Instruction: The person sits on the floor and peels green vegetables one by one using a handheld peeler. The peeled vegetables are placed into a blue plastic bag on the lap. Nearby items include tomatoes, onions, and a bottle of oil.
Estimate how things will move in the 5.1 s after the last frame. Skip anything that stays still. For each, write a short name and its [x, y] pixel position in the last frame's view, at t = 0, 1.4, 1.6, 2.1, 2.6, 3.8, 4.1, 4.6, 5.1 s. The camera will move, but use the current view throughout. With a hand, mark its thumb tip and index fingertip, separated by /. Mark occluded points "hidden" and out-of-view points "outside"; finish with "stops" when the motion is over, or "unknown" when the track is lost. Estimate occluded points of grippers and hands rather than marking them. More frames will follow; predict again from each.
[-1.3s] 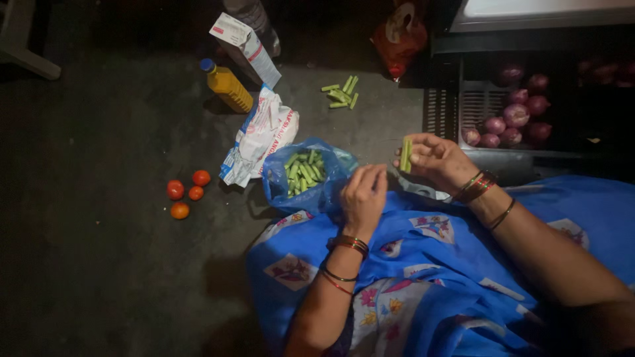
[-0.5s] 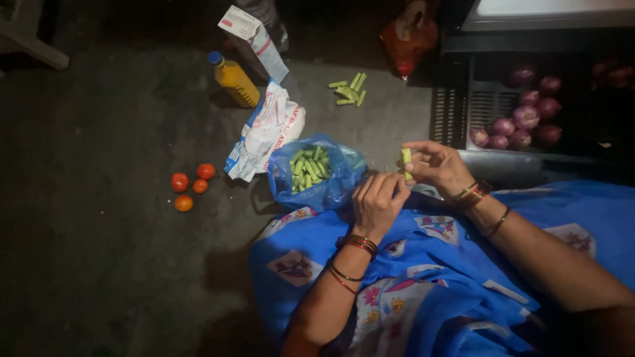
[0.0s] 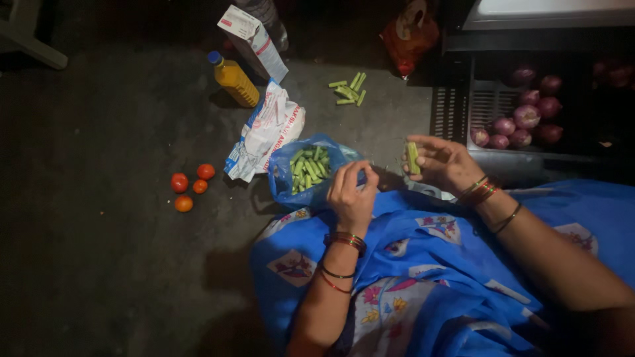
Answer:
green vegetable piece: [413, 159] [414, 156] [412, 159] [405, 168] [412, 159] [409, 162] [415, 152] [356, 168] hidden
left hand: [364, 165]/[363, 163] [402, 176]/[400, 168] [405, 177]/[404, 173] [399, 178]/[397, 176] [404, 177]/[402, 171] [378, 167]/[375, 162] [382, 168]/[380, 167] [396, 204]/[402, 196] [378, 215]/[370, 217]
right hand: [419, 162]/[408, 139] [419, 158]/[413, 140] [416, 161]/[409, 142] [407, 174]/[404, 155] [416, 161]/[412, 145] [413, 164]/[406, 146] [421, 154]/[413, 135] [366, 168]/[358, 162] [348, 187]/[339, 178]

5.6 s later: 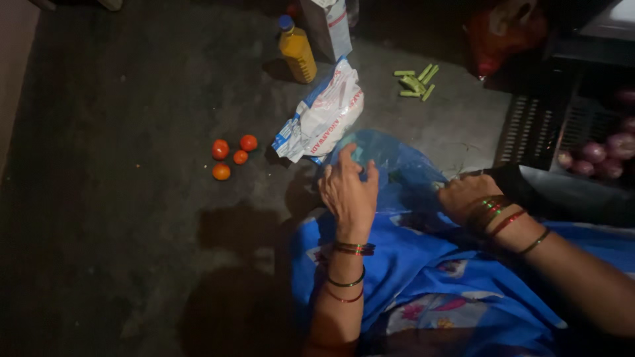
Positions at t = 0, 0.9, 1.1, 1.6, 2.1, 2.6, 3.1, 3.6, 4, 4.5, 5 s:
blue plastic bag: [389, 173] [372, 162] [386, 165] [384, 156] [375, 155] [380, 176] stops
green vegetable piece: hidden hidden hidden hidden [421, 74] [480, 172] [496, 190] [491, 196] [477, 197] [496, 180] [517, 165]
left hand: [375, 160]/[353, 142] [402, 206]/[385, 181] [387, 164]/[390, 160] [332, 151]/[330, 143] [311, 157]/[314, 150] [374, 175]/[360, 165] [483, 206]/[482, 198] [477, 205]/[473, 199] [466, 204]/[462, 197] [464, 198]/[463, 195] [474, 198]/[467, 197]
right hand: [447, 200]/[453, 200] [399, 153]/[402, 148] [432, 133]/[431, 132] [401, 91]/[411, 79] [419, 77]/[419, 67] [488, 176]/[469, 161] [493, 199]/[485, 180] [500, 202]/[496, 191] [499, 204]/[486, 191] [509, 185]/[498, 169] [531, 169]/[523, 143]

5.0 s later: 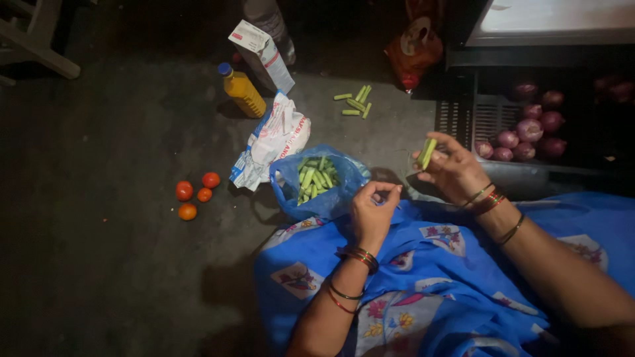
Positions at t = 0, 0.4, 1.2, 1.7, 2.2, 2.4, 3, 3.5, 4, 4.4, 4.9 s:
green vegetable piece: [427, 154] [412, 170] [406, 179] [416, 171] [422, 167] [420, 168] [415, 176] [415, 183] [424, 168] [413, 171] [410, 173]
left hand: [397, 188]/[392, 187] [401, 187]/[400, 181] [402, 192]/[400, 190] [376, 182]/[375, 181] [397, 186]/[394, 183] [403, 188]/[401, 182] [406, 191]/[404, 188] [386, 182]/[385, 182] [398, 191]/[398, 185] stops
right hand: [436, 155]/[428, 135] [418, 170]/[406, 153] [411, 185]/[395, 162] [421, 180]/[406, 154] [429, 169]/[417, 148] [423, 170]/[419, 154] [415, 180]/[409, 163] [416, 188]/[401, 170] [424, 171]/[414, 152] [421, 175]/[410, 155] [415, 182]/[408, 159]

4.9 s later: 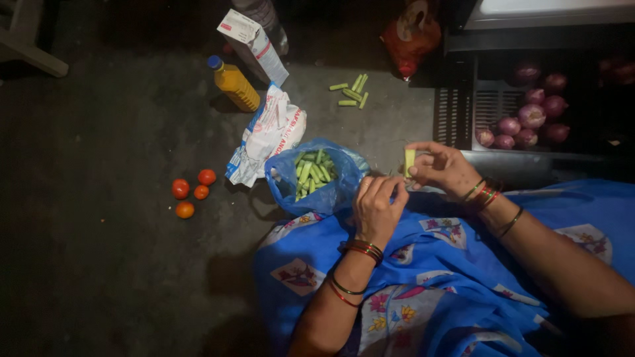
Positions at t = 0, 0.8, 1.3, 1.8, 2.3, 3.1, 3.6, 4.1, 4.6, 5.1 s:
green vegetable piece: [409, 164] [362, 164] hidden hidden hidden hidden hidden hidden hidden hidden
green vegetable piece: [352, 95] [352, 95] [352, 95] [363, 109] [378, 128] [418, 164] [411, 173] [418, 163] [414, 170] [409, 173]
left hand: [400, 184]/[400, 179] [403, 202]/[398, 197] [400, 203]/[404, 194] [402, 197]/[405, 185] [410, 183]/[408, 180] [404, 186]/[402, 179] [403, 186]/[401, 182] [403, 188]/[399, 183] [408, 189]/[406, 184] [405, 190]/[405, 190]
right hand: [414, 172]/[406, 150] [372, 173]/[359, 145] [357, 96]/[353, 92] [343, 92]/[350, 86] [385, 125]/[375, 124] [426, 161]/[419, 159] [419, 171]/[404, 162] [423, 164]/[414, 153] [419, 174]/[409, 153] [414, 178]/[402, 156]

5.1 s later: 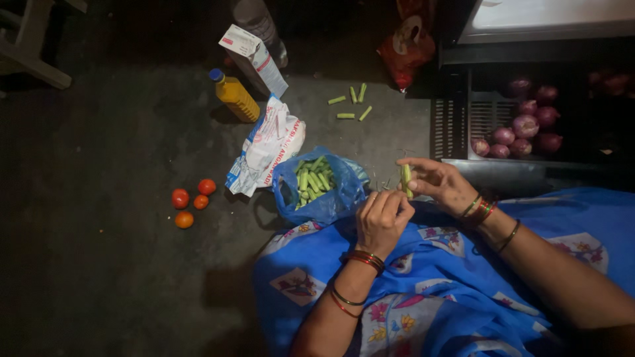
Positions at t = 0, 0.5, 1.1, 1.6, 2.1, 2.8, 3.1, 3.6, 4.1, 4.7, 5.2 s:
green vegetable piece: [406, 180] [408, 182] [383, 159] hidden hidden hidden hidden hidden hidden hidden hidden
green vegetable piece: [365, 113] [365, 113] [365, 113] hidden hidden hidden hidden hidden [415, 169] [409, 177] [404, 181]
green vegetable piece: [345, 116] [345, 116] [345, 116] [345, 116] [345, 116] [334, 105] [400, 139] [398, 175] [394, 175] [375, 201] [384, 206]
left hand: [402, 197]/[402, 197] [391, 193]/[390, 193] [400, 207]/[399, 200] [398, 209]/[392, 194] [399, 201]/[392, 189] [399, 195]/[395, 187] [393, 175]/[381, 165] [392, 180]/[389, 172] [382, 180]/[382, 176] [377, 180]/[381, 187] [400, 187]/[401, 186]
right hand: [411, 185]/[399, 164] [414, 188]/[400, 168] [396, 173]/[378, 147] [350, 114]/[348, 111] [352, 105]/[351, 102] [339, 109]/[341, 99] [406, 145]/[408, 135] [410, 179]/[412, 167] [425, 166]/[412, 160] [416, 175]/[404, 164] [411, 186]/[404, 173]

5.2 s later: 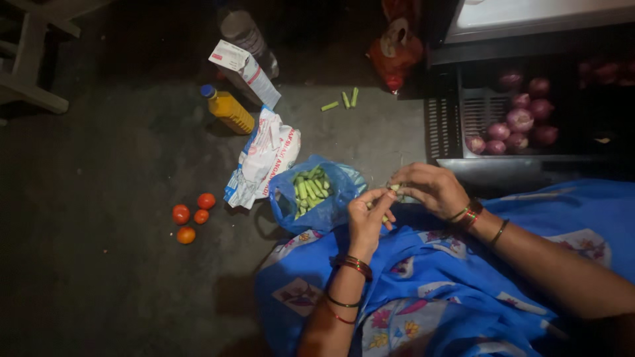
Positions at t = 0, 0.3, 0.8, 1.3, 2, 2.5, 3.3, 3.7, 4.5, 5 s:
green vegetable piece: [396, 187] [395, 189] [396, 186] [414, 161] [391, 190] [394, 185] [350, 174] hidden hidden hidden
green vegetable piece: [378, 212] [375, 213] [373, 210] [370, 206] [371, 207] [368, 206] [385, 195] [393, 190] [398, 187] [398, 190]
left hand: [392, 194]/[393, 192] [389, 196]/[389, 194] [384, 197]/[387, 195] [391, 195]/[389, 196] [391, 195]/[389, 192] [386, 195]/[387, 193] [401, 204]/[394, 191] [377, 187]/[385, 177] [387, 189]/[387, 193] [392, 193]/[393, 191]
right hand: [402, 193]/[394, 181] [403, 195]/[392, 187] [403, 190]/[398, 180] [425, 157]/[413, 146] [401, 193]/[393, 184] [401, 185]/[392, 177] [357, 178]/[348, 164] [401, 163]/[394, 154] [401, 192]/[394, 182] [406, 189]/[398, 181]

